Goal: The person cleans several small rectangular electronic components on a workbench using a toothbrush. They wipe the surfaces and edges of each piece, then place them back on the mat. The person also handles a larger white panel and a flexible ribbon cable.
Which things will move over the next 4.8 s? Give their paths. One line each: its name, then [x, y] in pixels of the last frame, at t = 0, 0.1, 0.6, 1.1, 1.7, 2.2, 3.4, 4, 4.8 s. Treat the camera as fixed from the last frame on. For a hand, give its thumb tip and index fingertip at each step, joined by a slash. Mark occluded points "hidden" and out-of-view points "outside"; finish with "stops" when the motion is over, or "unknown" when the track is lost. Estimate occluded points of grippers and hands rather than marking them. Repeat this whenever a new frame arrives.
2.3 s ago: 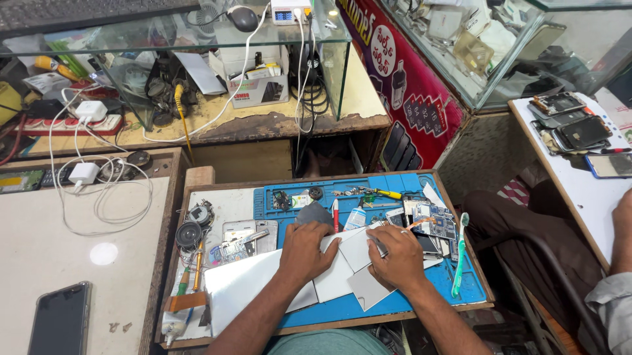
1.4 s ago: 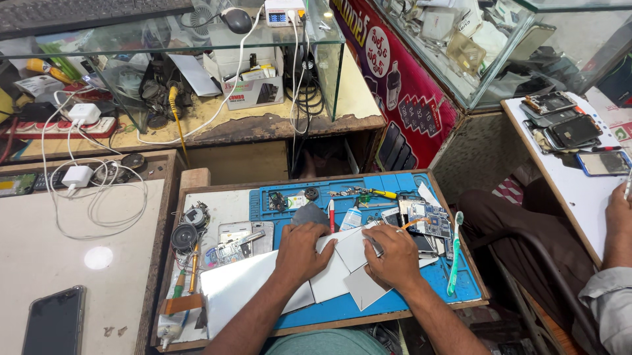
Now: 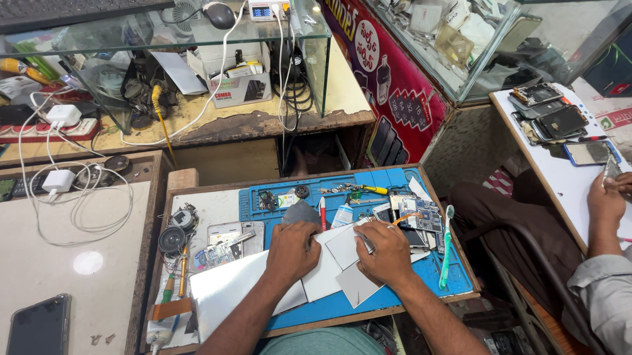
left hand: [313, 243]/[318, 232] [311, 243]/[319, 232] [313, 243]/[319, 232] [312, 242]/[319, 232] [313, 242]/[318, 232] [326, 245]/[320, 233] stops

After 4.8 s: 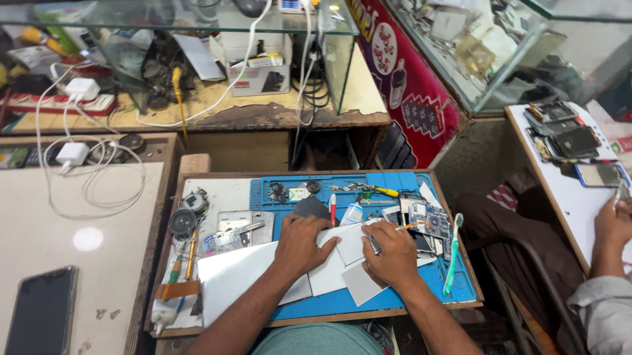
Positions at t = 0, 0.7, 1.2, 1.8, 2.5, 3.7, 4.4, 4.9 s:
left hand: [337, 243]/[330, 229] [349, 283]/[333, 227] [350, 291]/[340, 227] [348, 286]/[338, 228] [351, 290]/[340, 231] [356, 289]/[339, 229] [357, 278]/[339, 228] [355, 275]/[339, 228]

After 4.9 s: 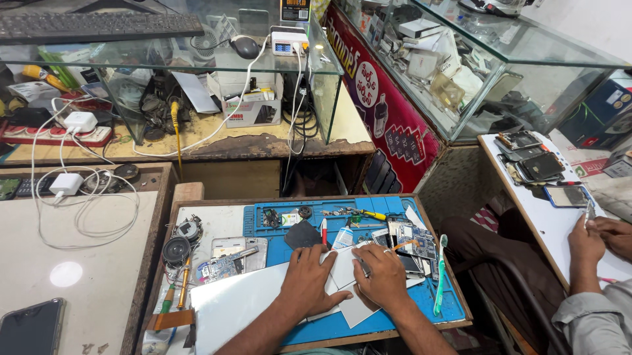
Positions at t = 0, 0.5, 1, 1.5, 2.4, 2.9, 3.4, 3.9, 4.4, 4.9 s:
left hand: [348, 299]/[331, 252] [348, 299]/[331, 253] [348, 297]/[331, 253] [348, 298]/[332, 254] [348, 327]/[328, 257] [349, 323]/[330, 256] [349, 323]/[330, 257] [349, 322]/[331, 257] [349, 321]/[331, 257] [350, 317]/[332, 257]

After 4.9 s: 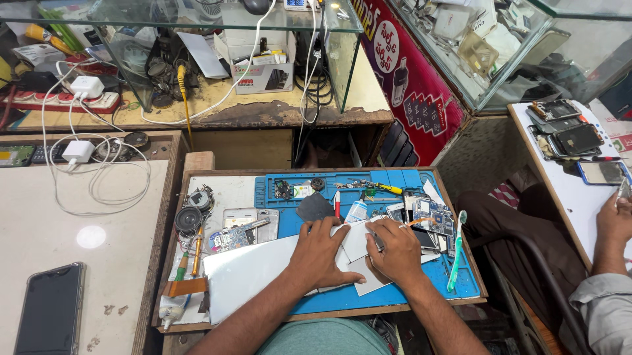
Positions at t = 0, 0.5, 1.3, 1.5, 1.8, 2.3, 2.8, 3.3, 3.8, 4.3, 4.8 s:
green and white toothbrush: [458, 250] [458, 250] [458, 250] [458, 250] [458, 250] [458, 250] [454, 240] [473, 234] [404, 250] [401, 245] [413, 228]
small display panel with orange ribbon cable: [359, 241] [364, 239] [367, 239] [367, 239] [367, 239] [367, 239] [367, 239] [367, 239] [369, 238] [369, 238] [370, 232]
small metal tweezers: [377, 242] [384, 237] [339, 188] [332, 175] [321, 173] [327, 177] stops
dark grey film sheet: [315, 208] [315, 208] [315, 208] [315, 208] [315, 208] [313, 217] [311, 220] [307, 221] [302, 221] stops
large silvery white panel: [259, 276] [259, 276] [259, 276] [259, 276] [259, 276] [259, 276] [260, 263] [263, 272] stops
left hand: [362, 287]/[345, 228] [360, 278]/[346, 227] [356, 269]/[344, 227] [359, 268]/[340, 219] [365, 268]/[339, 206] [319, 231]/[309, 215] [297, 220]/[312, 208] [306, 227]/[304, 205] [366, 264]/[349, 223] [363, 263]/[350, 227] [352, 240]/[345, 220]
right hand: [368, 237]/[368, 227] [377, 235]/[375, 224] [344, 189]/[338, 184] [342, 175]/[341, 171] [330, 175]/[328, 171] [352, 186]/[351, 175] [448, 247]/[462, 229] [478, 255]/[483, 236] [416, 266]/[411, 246] [410, 264]/[409, 239] [405, 243]/[411, 227]

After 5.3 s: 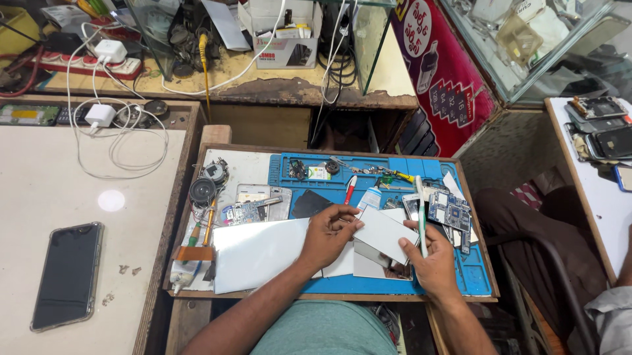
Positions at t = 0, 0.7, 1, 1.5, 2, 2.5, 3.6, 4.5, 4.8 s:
left hand: [360, 226]/[358, 214] [367, 235]/[368, 205] [366, 234]/[368, 209] [361, 223]/[363, 210] [359, 224]/[360, 213] [358, 220]/[361, 218] [359, 226]/[361, 223] stops

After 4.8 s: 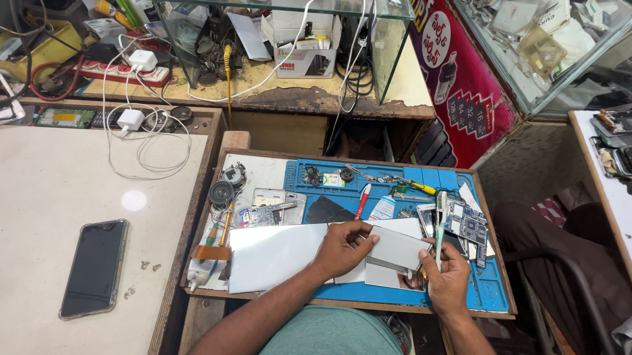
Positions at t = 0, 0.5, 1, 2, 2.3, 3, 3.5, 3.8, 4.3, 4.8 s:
green and white toothbrush: [439, 230] [474, 235] [442, 206] [447, 202] [454, 200] [445, 202] [435, 202] [438, 201] [435, 198] [447, 221]
small display panel with orange ribbon cable: [398, 248] [380, 211] [405, 238] [415, 240] [416, 239] [413, 241] [413, 239] [414, 240] [412, 240] [405, 229]
left hand: [376, 239]/[375, 236] [357, 215]/[356, 211] [380, 244]/[378, 227] [385, 261]/[391, 238] [386, 259]/[389, 239] [386, 262]/[382, 248] [385, 262]/[378, 255] [386, 260]/[380, 250] [383, 251]/[384, 241] [380, 244]/[377, 239]
right hand: [422, 252]/[422, 242] [462, 249]/[447, 238] [402, 232]/[401, 229] [409, 237]/[404, 230] [410, 239]/[406, 227] [404, 242]/[398, 232] [399, 243]/[395, 233] [400, 244]/[397, 231] [400, 244]/[399, 232] [415, 233]/[416, 235]

